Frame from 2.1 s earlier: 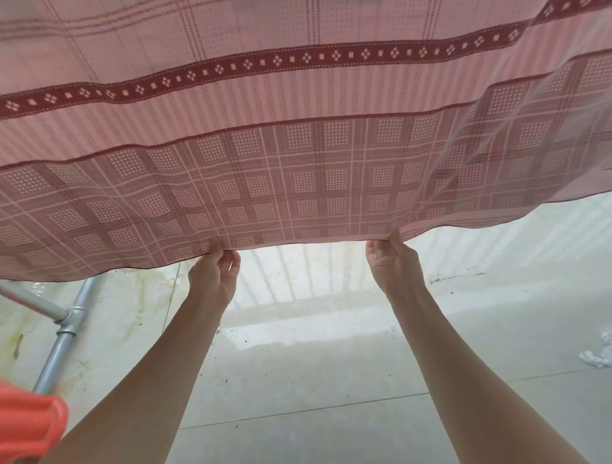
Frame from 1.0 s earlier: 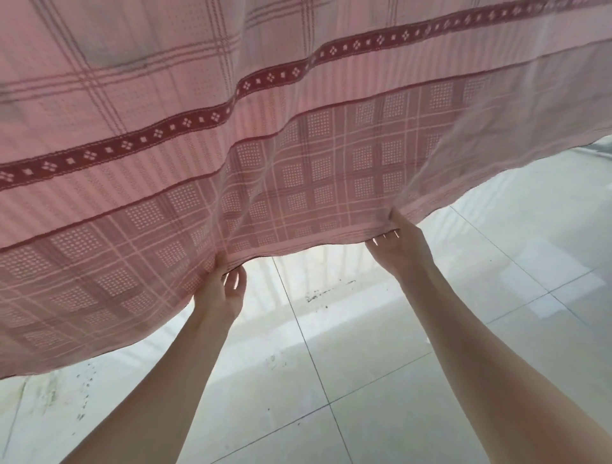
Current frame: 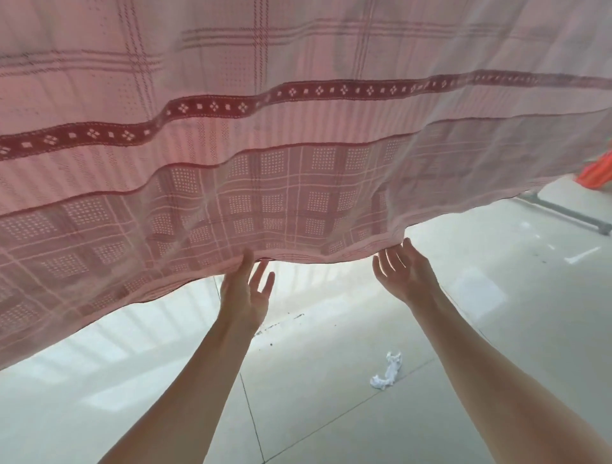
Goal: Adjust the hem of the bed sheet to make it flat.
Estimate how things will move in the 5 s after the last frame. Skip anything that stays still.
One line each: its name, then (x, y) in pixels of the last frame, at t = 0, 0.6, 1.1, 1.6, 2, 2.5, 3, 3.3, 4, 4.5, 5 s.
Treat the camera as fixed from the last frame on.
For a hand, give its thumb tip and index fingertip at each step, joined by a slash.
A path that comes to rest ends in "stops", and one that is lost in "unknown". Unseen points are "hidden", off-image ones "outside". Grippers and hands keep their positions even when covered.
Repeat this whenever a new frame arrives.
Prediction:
pink patterned bed sheet: (287, 134) (404, 128) (409, 134) (396, 133) (374, 133) (405, 131) (482, 123) (486, 107) (455, 110) (492, 110) (525, 100)
left hand: (253, 249)/(249, 245) (349, 229)/(350, 228) (345, 232)/(341, 230) (335, 246)/(329, 241) (338, 258)/(308, 254) (336, 246)/(335, 240) (462, 200)/(451, 200) (447, 204)/(449, 203) (472, 193)/(461, 194) (497, 181)/(493, 180) (513, 161)/(516, 160)
right hand: (396, 236)/(390, 235) (439, 194)/(426, 197) (445, 197)/(448, 196) (445, 202)/(446, 200) (442, 200)/(443, 197) (448, 203)/(449, 203) (522, 187)/(504, 187) (522, 193)/(519, 193) (532, 193)/(517, 204) (546, 182)/(531, 191) (545, 148)/(531, 157)

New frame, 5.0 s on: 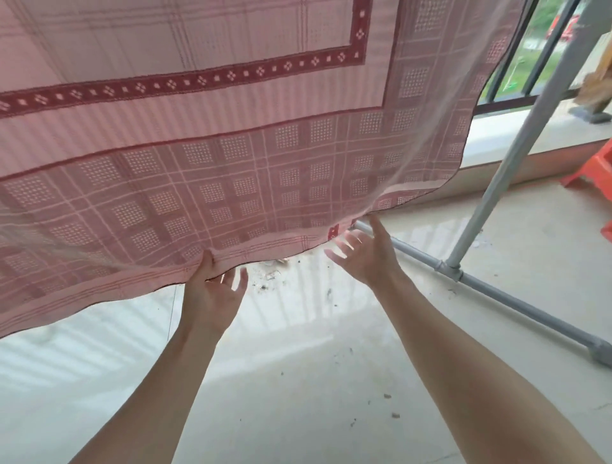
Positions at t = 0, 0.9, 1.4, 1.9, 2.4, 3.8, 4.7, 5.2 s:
pink patterned bed sheet: (239, 134) (245, 136) (271, 136) (294, 140) (313, 151) (355, 157) (356, 161) (345, 139)
left hand: (217, 248)/(215, 248) (240, 270)/(238, 266) (277, 265)/(278, 260) (375, 231)/(366, 232) (380, 259)/(375, 242) (396, 243)/(392, 236) (390, 251)/(391, 245) (383, 251)/(383, 251)
right hand: (363, 208)/(347, 222) (423, 238)/(419, 232) (441, 241)/(441, 232) (436, 239)/(431, 233) (450, 262)/(439, 243) (521, 219)/(485, 208) (553, 210)/(503, 218) (495, 232)/(490, 224)

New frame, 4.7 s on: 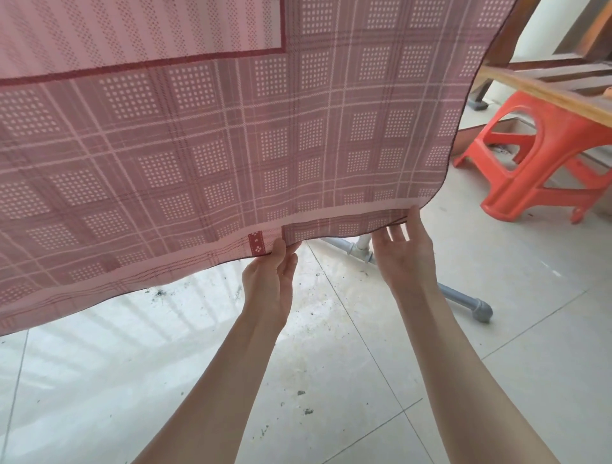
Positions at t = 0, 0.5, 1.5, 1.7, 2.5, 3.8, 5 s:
pink patterned bed sheet: (229, 134) (217, 107) hidden hidden hidden hidden hidden
right hand: (435, 188)/(396, 198) (391, 212)/(387, 205) unknown

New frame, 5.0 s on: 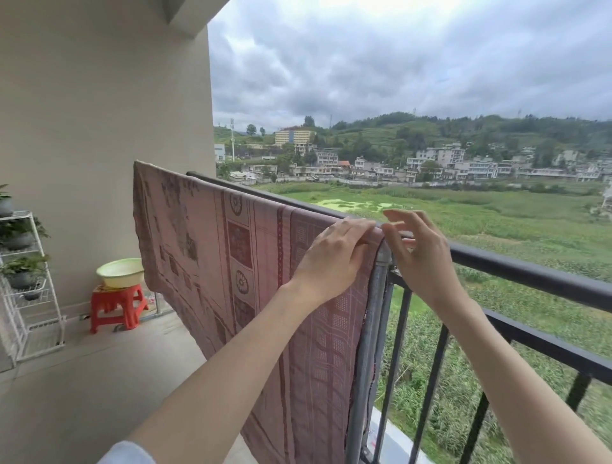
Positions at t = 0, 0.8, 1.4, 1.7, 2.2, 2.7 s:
pink patterned bed sheet: (258, 282) (249, 292) (247, 289) (245, 291) (245, 288) (250, 282)
left hand: (362, 244)/(373, 219) (355, 352)/(343, 313) (337, 358)/(331, 351) (340, 362)/(337, 364) (332, 364)/(329, 362) (333, 383)/(342, 370)
right hand: (383, 223)/(382, 209) (365, 310)/(350, 305) (345, 350)/(339, 351) (353, 349)/(346, 352) (352, 355)/(345, 359) (350, 368)/(344, 366)

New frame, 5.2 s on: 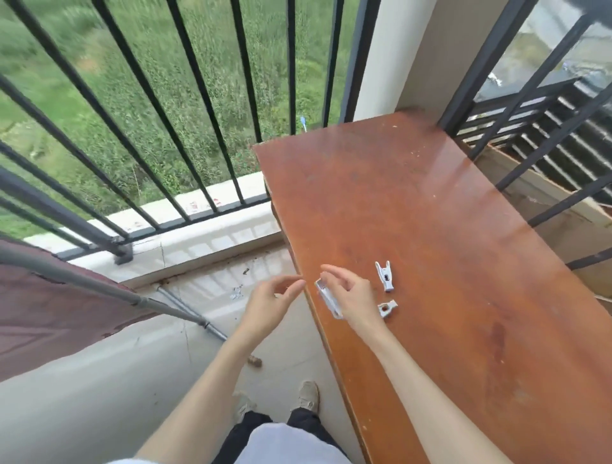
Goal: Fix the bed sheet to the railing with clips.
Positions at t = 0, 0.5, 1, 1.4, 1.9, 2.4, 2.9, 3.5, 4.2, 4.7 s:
pink patterned bed sheet: (57, 311) (57, 311) (57, 311) outside outside outside outside outside outside outside
light gray plastic clip: (329, 298) (156, 276) (28, 245) outside outside outside outside outside hidden hidden
left hand: (303, 281)/(307, 279) (150, 268)/(150, 273) (7, 254)/(14, 252) outside outside outside outside outside outside outside
right hand: (322, 273)/(318, 266) (163, 239)/(160, 254) (37, 244)/(43, 245) outside outside outside outside outside outside outside

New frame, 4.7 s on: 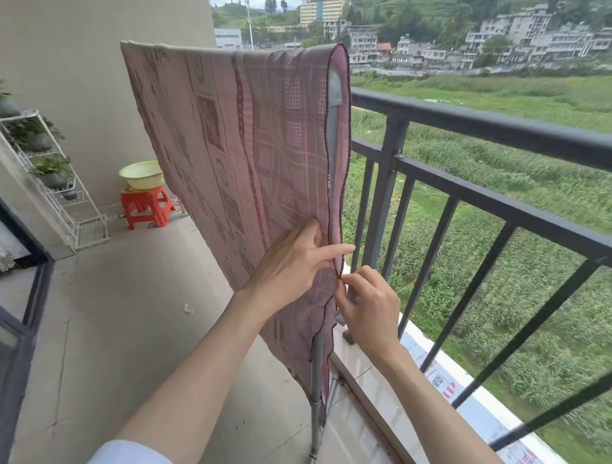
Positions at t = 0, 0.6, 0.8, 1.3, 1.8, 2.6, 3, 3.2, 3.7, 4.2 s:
pink patterned bed sheet: (249, 172) (242, 171) (242, 173) (242, 172) (246, 169) (252, 163) (316, 304) stops
light gray plastic clip: hidden (358, 303) (361, 297) (355, 285) (347, 273) (358, 264) (371, 258) stops
left hand: (327, 257)/(351, 241) (318, 258)/(321, 256) (322, 262)/(322, 258) (328, 253)/(322, 253) (333, 250)/(328, 248) (331, 253)/(341, 232) (350, 332)/(364, 308) (343, 391)/(365, 365) outside outside
right hand: (342, 276)/(340, 284) (367, 281)/(348, 295) (359, 295)/(354, 293) (351, 299)/(358, 280) (350, 281)/(356, 270) (351, 272)/(371, 241) (376, 344)/(411, 321) (376, 409)/(420, 395) outside outside

